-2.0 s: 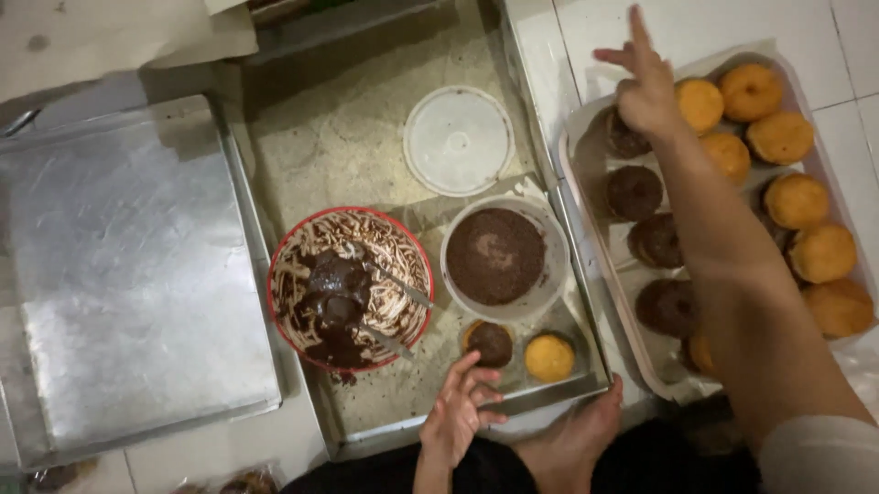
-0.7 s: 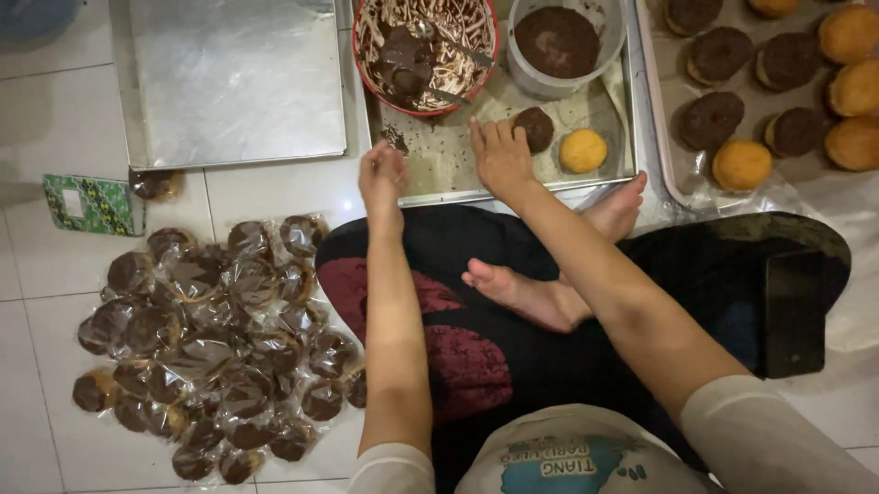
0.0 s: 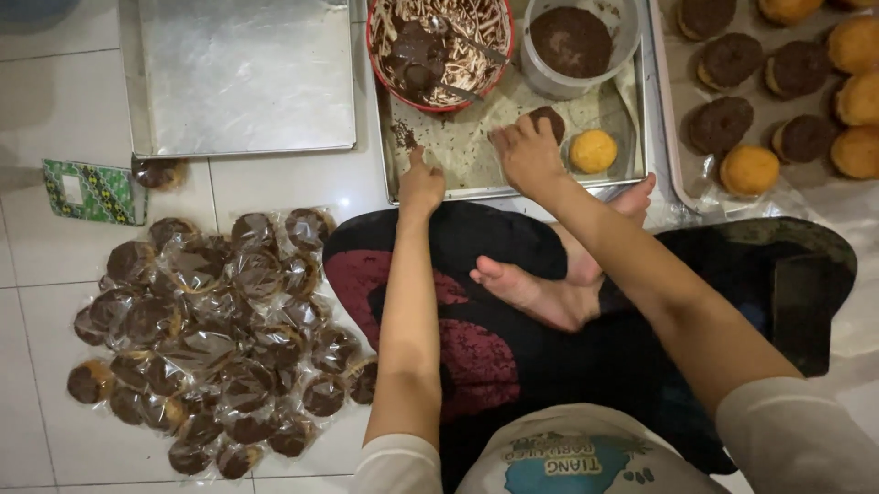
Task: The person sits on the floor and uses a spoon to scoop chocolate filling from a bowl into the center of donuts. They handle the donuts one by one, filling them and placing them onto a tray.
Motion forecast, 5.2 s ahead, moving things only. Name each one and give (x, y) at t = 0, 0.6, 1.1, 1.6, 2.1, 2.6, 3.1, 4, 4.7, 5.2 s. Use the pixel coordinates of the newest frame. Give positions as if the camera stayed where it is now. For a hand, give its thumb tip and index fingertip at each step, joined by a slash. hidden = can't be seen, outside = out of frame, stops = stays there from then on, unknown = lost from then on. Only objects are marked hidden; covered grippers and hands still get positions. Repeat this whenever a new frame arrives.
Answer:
pink plastic tray of donuts: (769, 99) (769, 99) (769, 99) (769, 99) (769, 99) (769, 99) (769, 99) (769, 99) (769, 99) (789, 74)
left hand: (433, 168)/(419, 149) (433, 172)/(419, 152) (431, 171)/(419, 149) (433, 172)/(421, 149) (500, 171)/(498, 145) (549, 193)/(546, 169) (525, 184)/(525, 158) (564, 113)/(538, 99) (627, 94)/(625, 69) (643, 84)/(640, 37)
right hand: (505, 151)/(498, 135) (498, 171)/(497, 161) (509, 170)/(481, 150) (512, 183)/(487, 144) (644, 246)/(692, 193) (629, 247)/(660, 196) (604, 247)/(622, 200) (629, 232)/(642, 191) (697, 160)/(717, 153) (688, 159)/(705, 147)

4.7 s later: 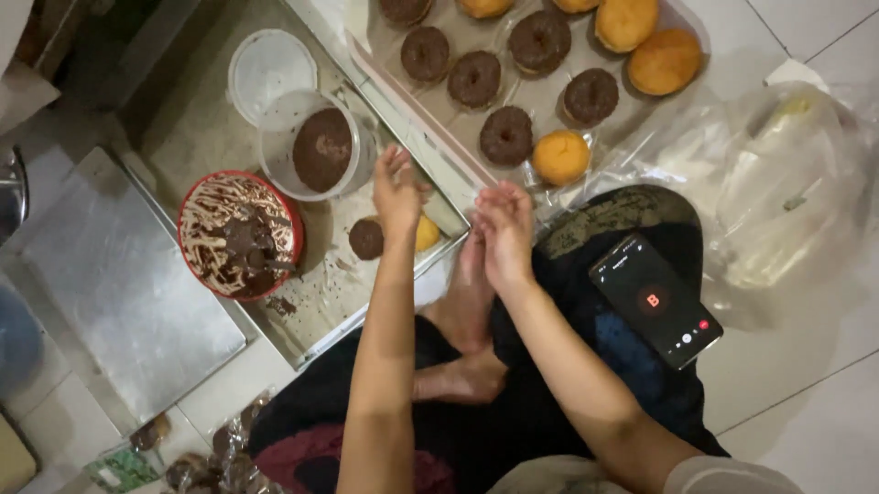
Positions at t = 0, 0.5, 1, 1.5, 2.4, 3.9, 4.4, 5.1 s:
pink plastic tray of donuts: (525, 75) (532, 57) (562, 48) stops
left hand: (407, 170)/(393, 149) (422, 144)/(397, 105) (409, 118)/(408, 118) (416, 114)/(415, 121) (444, 168)/(441, 172) (338, 312)/(333, 317) (351, 321)/(327, 292) (343, 326)/(324, 302)
right hand: (483, 204)/(501, 182) (480, 203)/(495, 176) (478, 202)/(490, 176) (478, 202)/(489, 175) (481, 192)/(493, 169) (454, 245)/(459, 238) (441, 290)/(427, 246) (389, 367)/(369, 340)

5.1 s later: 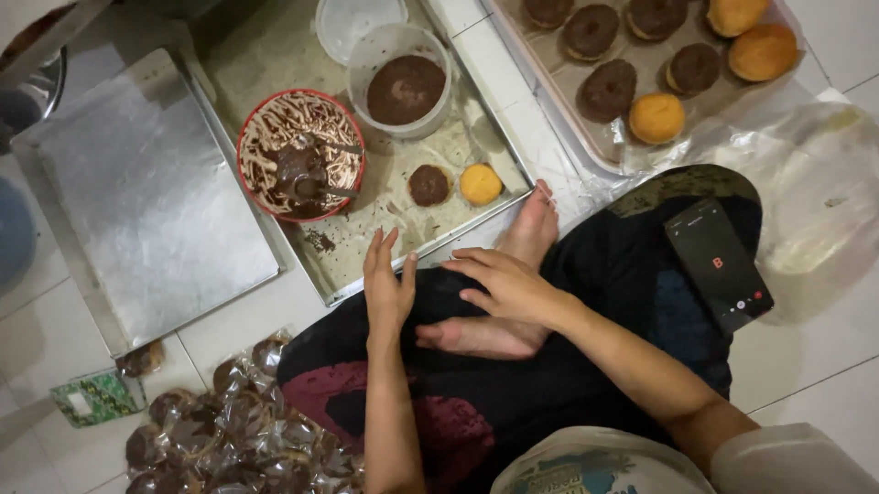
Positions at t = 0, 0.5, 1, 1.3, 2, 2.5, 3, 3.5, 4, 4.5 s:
plain golden ring donut: hidden hidden hidden hidden hidden outside outside outside (436, 154) (408, 257)
left hand: (411, 254)/(395, 227) (444, 240)/(440, 218) (498, 240)/(497, 210) (491, 234)/(485, 216) (442, 208)/(434, 187) (490, 174)/(487, 161) (516, 149)/(516, 142) (522, 156)/(521, 144) (422, 196)/(404, 172) (381, 269)/(380, 252)
right hand: (461, 294)/(444, 265) (463, 280)/(450, 251) (488, 241)/(483, 208) (486, 225)/(479, 193) (477, 78)/(474, 50) outside outside outside (468, 172)/(457, 125) (443, 273)/(435, 232)

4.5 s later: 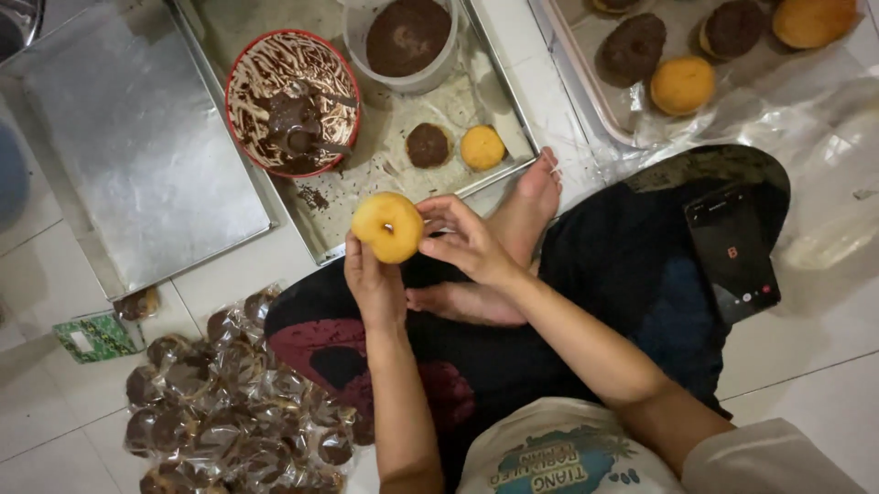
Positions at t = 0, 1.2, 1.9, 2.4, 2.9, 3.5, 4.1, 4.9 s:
plain golden ring donut: (387, 228) (289, 220) (268, 218) (270, 222) (272, 224) (273, 216) (269, 217) (293, 214)
left hand: (363, 237)/(364, 219) (257, 227)/(282, 212) (240, 225)/(268, 215) (243, 228)/(268, 218) (245, 229)/(269, 217) (248, 224)/(270, 210) (244, 225)/(267, 209) (254, 218)/(282, 197)
right hand: (423, 247)/(419, 202) (429, 225)/(422, 198) (426, 220)/(426, 211) (448, 208)/(449, 197) (418, 184)/(425, 174) (341, 145)/(345, 151) (351, 158)/(351, 159) (352, 171)/(355, 168)

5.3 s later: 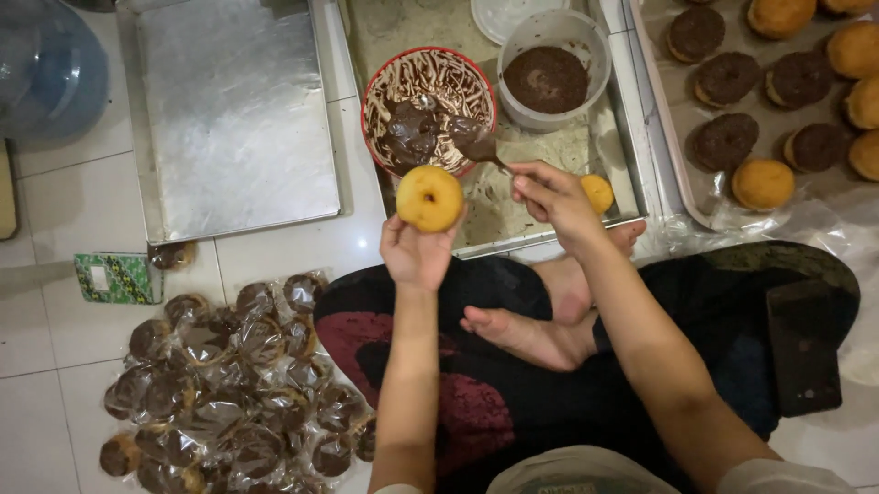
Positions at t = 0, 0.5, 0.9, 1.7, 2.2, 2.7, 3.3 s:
plain golden ring donut: (429, 198) (502, 214) (551, 223) (560, 214) (576, 212) (567, 221) (564, 200)
chocolate-coated metal spoon: (492, 156) (575, 224) (631, 236) (675, 228) (672, 226) (670, 232) (691, 220)
left hand: (398, 212)/(416, 184) (467, 205)/(494, 173) (500, 206)/(549, 175) (557, 201)/(548, 183) (534, 196)/(572, 166) (511, 195)/(579, 172) (550, 199)/(551, 185)
right hand: (518, 180)/(507, 164) (587, 249)/(576, 227) (626, 261)/(617, 241) (653, 253)/(646, 235) (654, 252)/(646, 234) (661, 256)/(648, 236) (673, 248)/(661, 228)

